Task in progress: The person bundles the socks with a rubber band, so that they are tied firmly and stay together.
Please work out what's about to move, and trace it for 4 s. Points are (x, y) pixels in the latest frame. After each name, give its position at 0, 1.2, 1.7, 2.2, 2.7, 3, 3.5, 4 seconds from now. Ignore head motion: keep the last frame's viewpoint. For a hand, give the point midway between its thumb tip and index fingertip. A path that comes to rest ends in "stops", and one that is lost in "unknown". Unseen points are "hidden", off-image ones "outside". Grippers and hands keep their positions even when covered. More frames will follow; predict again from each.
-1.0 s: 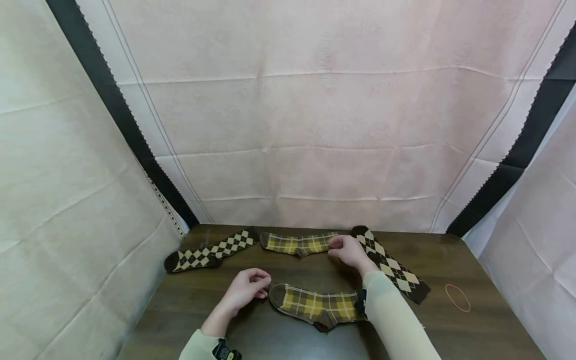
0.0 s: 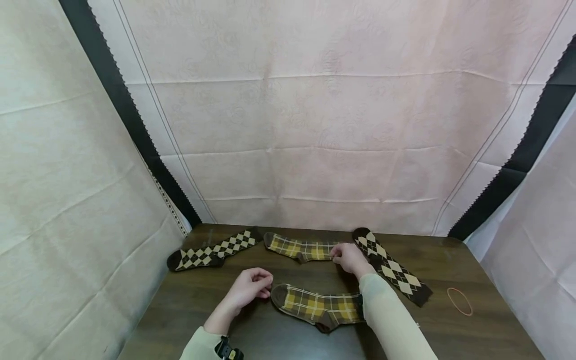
yellow and brown plaid sock: (303, 251) (317, 275) stops
left hand: (271, 278) (276, 257) stops
right hand: (331, 259) (355, 266) (355, 266) (357, 268) stops

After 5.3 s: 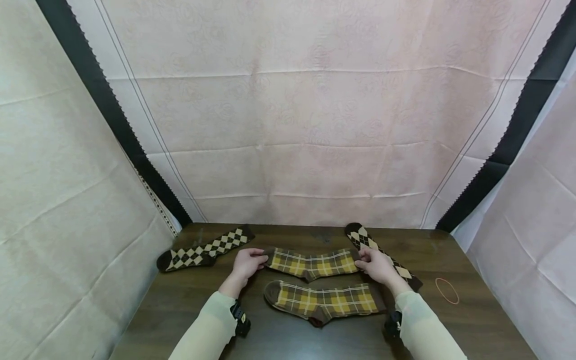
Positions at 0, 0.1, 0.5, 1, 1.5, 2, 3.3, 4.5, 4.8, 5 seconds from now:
yellow and brown plaid sock: (311, 266) (311, 266) (312, 264) (314, 260) (319, 267) (323, 276) (325, 299) stops
left hand: (264, 255) (264, 255) (264, 253) (267, 248) (269, 252) (272, 258) (275, 276) (272, 286) stops
right hand: (355, 259) (355, 259) (356, 257) (362, 253) (370, 259) (376, 268) (381, 289) (379, 293) stops

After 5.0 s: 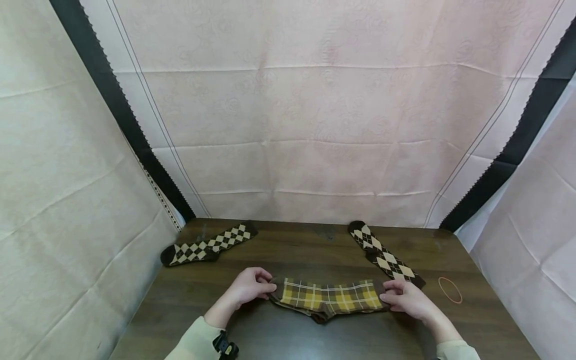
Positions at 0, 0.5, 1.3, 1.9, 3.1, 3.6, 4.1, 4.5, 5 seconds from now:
brown and beige argyle sock: (383, 257) (383, 257) (376, 250) (353, 253) (334, 265) (323, 268) (318, 268) (321, 266) (324, 268)
left hand: (272, 285) (273, 283) (266, 271) (269, 268) (277, 259) stops
right hand: (380, 291) (377, 276) (373, 252) (348, 258) (334, 260) (325, 264) (324, 263) (341, 253) (361, 258)

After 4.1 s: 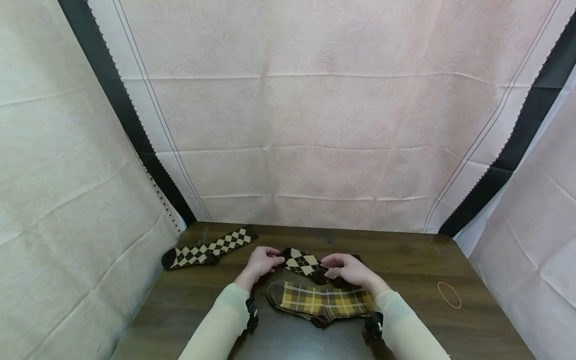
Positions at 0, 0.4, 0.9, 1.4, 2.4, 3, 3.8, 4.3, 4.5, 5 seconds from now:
brown and beige argyle sock: (317, 268) (320, 268) (321, 268) (320, 268) (319, 264) (323, 263) (331, 295) stops
left hand: (280, 256) (280, 258) (280, 259) (281, 258) (276, 252) (278, 249) (279, 282) (274, 284) (276, 286) (280, 287)
right hand: (323, 266) (341, 256) (360, 262) (359, 266) (360, 260) (369, 264) (382, 294) (381, 300) stops

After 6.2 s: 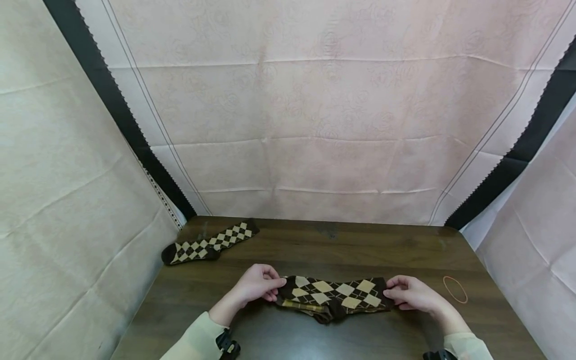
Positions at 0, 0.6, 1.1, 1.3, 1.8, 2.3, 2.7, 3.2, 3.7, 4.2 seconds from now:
brown and beige argyle sock: (211, 246) (211, 246) (211, 246) (206, 246) (216, 245) (251, 246) (264, 248) (267, 249) stops
left hand: (281, 283) (273, 277) (242, 243) (236, 238) (242, 240) (271, 245) (285, 249) (290, 250) (283, 248) (253, 238)
right hand: (385, 290) (385, 285) (382, 271) (383, 269) (383, 269) (358, 259) (332, 255) (318, 253) (314, 253) (313, 255)

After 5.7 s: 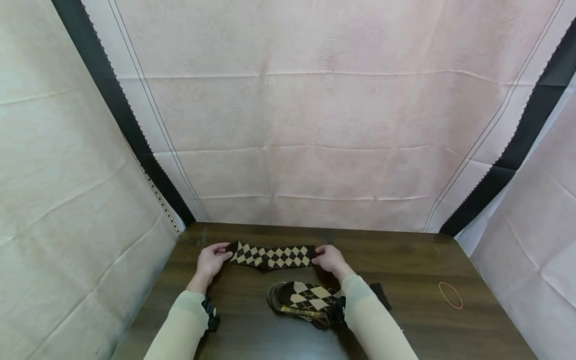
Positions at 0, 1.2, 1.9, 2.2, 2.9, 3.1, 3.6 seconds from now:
brown and beige argyle sock: (269, 257) (271, 258) (279, 252) (290, 254) (315, 265) (315, 261) (326, 275)
left hand: (228, 248) (227, 248) (231, 240) (239, 239) (262, 250) (263, 247) (273, 258)
right hand: (312, 256) (314, 256) (326, 246) (338, 248) (365, 263) (368, 260) (383, 268)

